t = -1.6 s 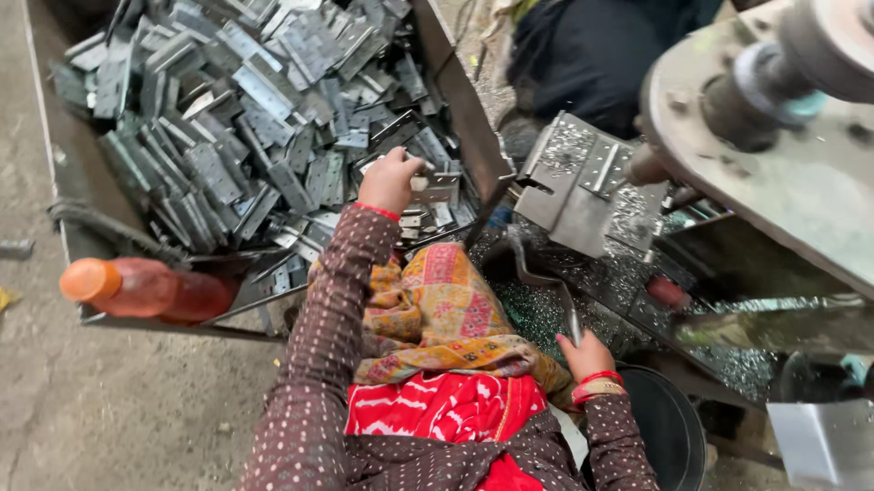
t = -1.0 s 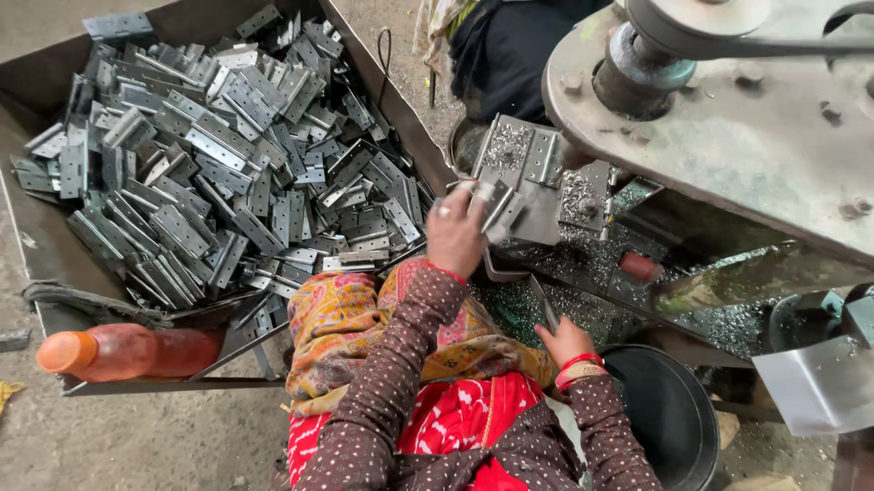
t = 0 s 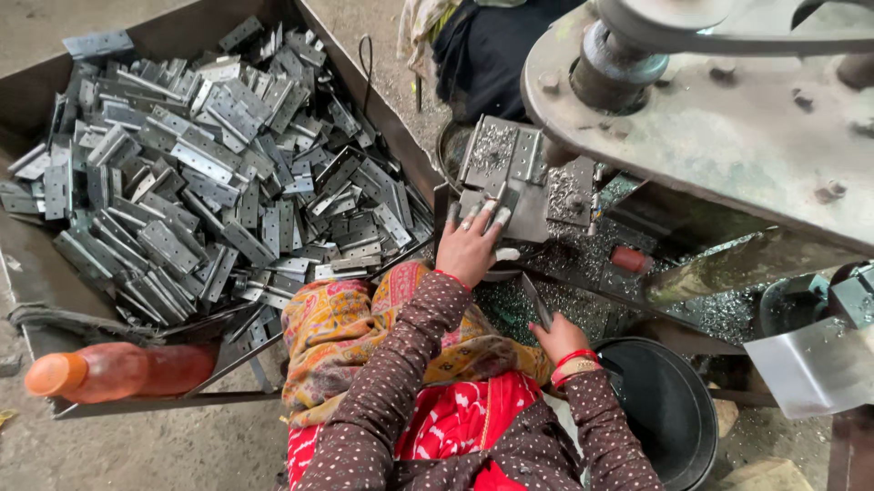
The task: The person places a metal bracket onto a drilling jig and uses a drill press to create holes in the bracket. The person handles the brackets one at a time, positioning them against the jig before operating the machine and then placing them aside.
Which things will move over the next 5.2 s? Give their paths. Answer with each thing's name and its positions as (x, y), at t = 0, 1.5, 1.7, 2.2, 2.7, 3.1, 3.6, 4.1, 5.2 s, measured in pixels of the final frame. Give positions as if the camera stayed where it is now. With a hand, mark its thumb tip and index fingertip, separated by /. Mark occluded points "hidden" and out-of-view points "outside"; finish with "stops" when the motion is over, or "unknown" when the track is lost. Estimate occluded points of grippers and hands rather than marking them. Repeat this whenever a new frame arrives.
steel hinge bracket with holes: (500, 202) (532, 181) (530, 182) (530, 169) (536, 156) (534, 159) (532, 226) (500, 200) (531, 178)
left hand: (496, 240)/(502, 207) (523, 208)/(520, 206) (523, 214)/(518, 209) (519, 204)/(517, 201) (527, 192)/(528, 192) (527, 201)/(526, 200) (525, 238)/(530, 222) (516, 227)/(494, 205) (525, 204)/(523, 199)
right hand: (532, 326)/(552, 325) (523, 329)/(536, 330) (523, 332)/(534, 330) (526, 330)/(540, 330) (530, 327)/(544, 328) stops

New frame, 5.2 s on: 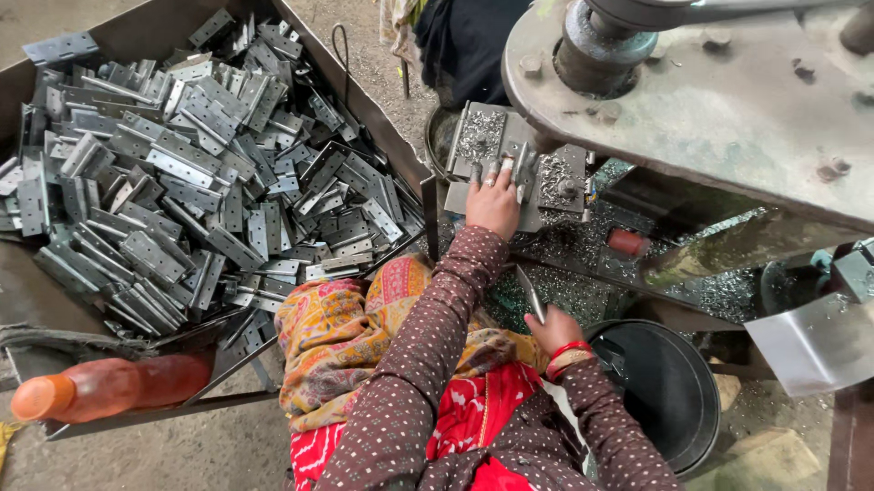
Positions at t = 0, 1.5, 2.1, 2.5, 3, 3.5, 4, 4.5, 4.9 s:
steel hinge bracket with holes: (519, 166) (523, 141) (520, 141) (520, 141) (520, 141) (520, 141) (520, 141) (520, 141) (523, 124)
steel hinge bracket with holes: hidden hidden hidden hidden hidden (341, 237) (502, 197) (512, 191) (519, 174)
left hand: (512, 196)/(510, 191) (514, 188)/(513, 192) (325, 213)/(314, 192) (311, 225)/(301, 198) (309, 204)/(305, 191) (347, 223)/(332, 212) (509, 228)/(491, 200) (511, 225)/(508, 221) (511, 208)/(509, 202)

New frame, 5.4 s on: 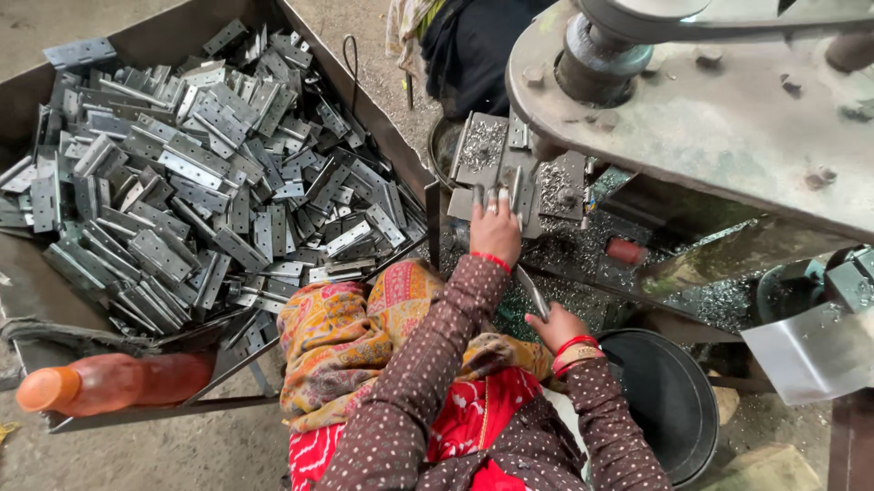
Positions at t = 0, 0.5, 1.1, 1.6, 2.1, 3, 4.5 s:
metal drill press lever: (531, 291) (526, 306) (526, 309) (528, 307) (533, 300) (525, 306) (532, 292)
steel hinge bracket with holes: (513, 187) (518, 187) (523, 177) (522, 161) (522, 156) (524, 151) (499, 165)
left hand: (516, 217)/(506, 217) (509, 218)/(506, 212) (514, 207)/(512, 198) (514, 194)/(513, 191) (514, 197)/(511, 201) (521, 189)/(517, 190) (504, 181)/(492, 153)
right hand: (527, 317)/(548, 317) (523, 323)/(538, 320) (524, 325)/(539, 322) (522, 325)/(535, 330) (531, 326)/(546, 330) (522, 323)/(538, 320) (528, 320)/(546, 324)

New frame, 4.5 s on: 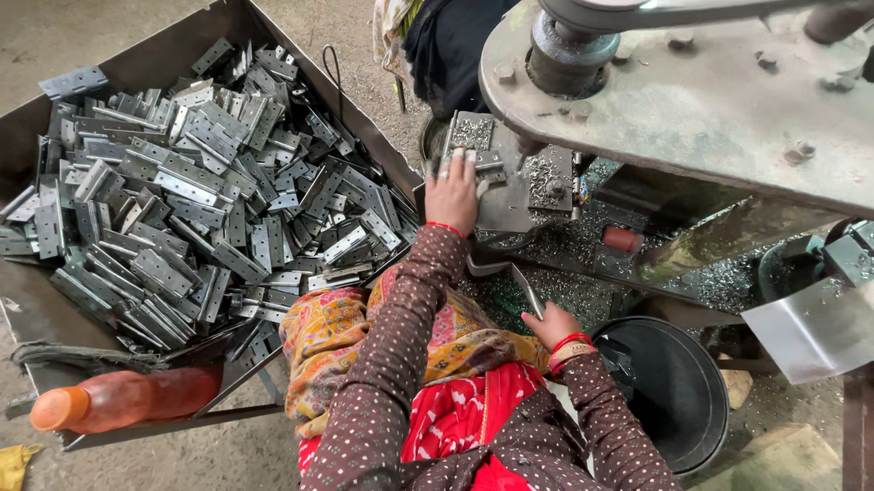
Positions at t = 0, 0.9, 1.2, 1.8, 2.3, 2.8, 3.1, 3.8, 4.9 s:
steel hinge bracket with holes: (482, 165) (501, 183) (501, 183) (505, 169) (505, 158) (505, 155) stops
steel hinge bracket with holes: hidden hidden hidden hidden hidden hidden hidden (341, 246) (505, 189)
left hand: (485, 181)/(470, 154) (501, 210)/(495, 196) (502, 212)/(494, 209) (503, 204)/(500, 201) (500, 191)/(498, 192) (501, 200)/(498, 204) (502, 202)/(503, 204) (338, 249)/(341, 248) (502, 212)/(497, 212)

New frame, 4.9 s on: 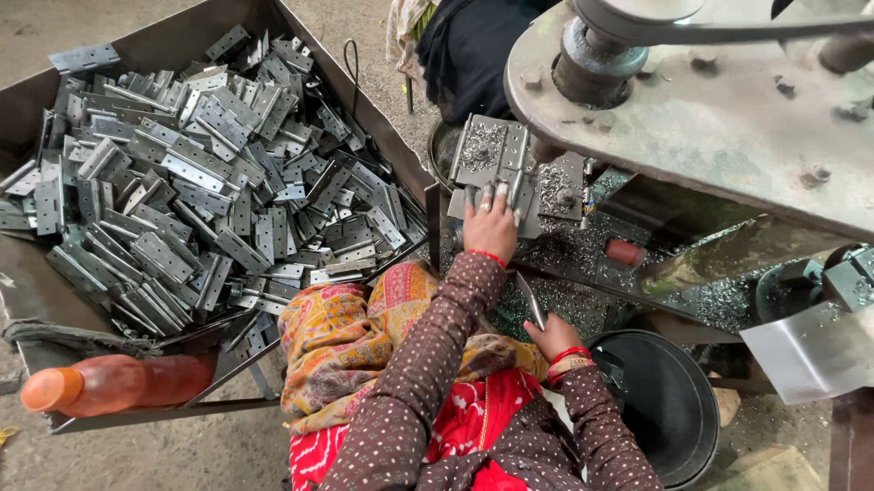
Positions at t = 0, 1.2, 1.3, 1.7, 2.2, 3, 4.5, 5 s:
steel hinge bracket with holes: (515, 192) (524, 177) (521, 172) (520, 163) (522, 157) (524, 221) (515, 221) (514, 188)
left hand: (510, 215)/(505, 215) (515, 213)/(511, 204) (511, 202)/(510, 195) (511, 201)/(509, 202) (513, 194)/(512, 192) (520, 236)/(521, 227) (515, 258)/(509, 236) (514, 215)/(509, 211)

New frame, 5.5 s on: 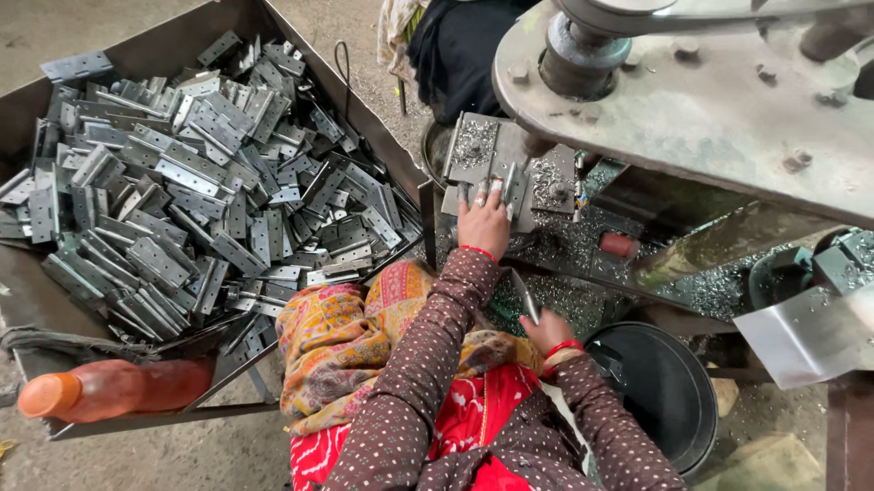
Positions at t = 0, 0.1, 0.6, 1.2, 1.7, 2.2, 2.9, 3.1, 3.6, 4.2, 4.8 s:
steel hinge bracket with holes: (508, 184) (508, 183) (512, 177) (514, 168) (514, 159) (514, 158) (512, 153) (511, 154) (513, 152) (519, 150) (520, 165)
left hand: (502, 214)/(499, 212) (502, 213)/(498, 209) (504, 206)/(502, 205) (507, 202)/(504, 201) (504, 197)/(504, 195) (505, 201)/(503, 201) (503, 196)/(502, 199) (503, 197)/(502, 196) (503, 192)/(504, 195) (508, 202)/(507, 204) (310, 196)/(300, 182)

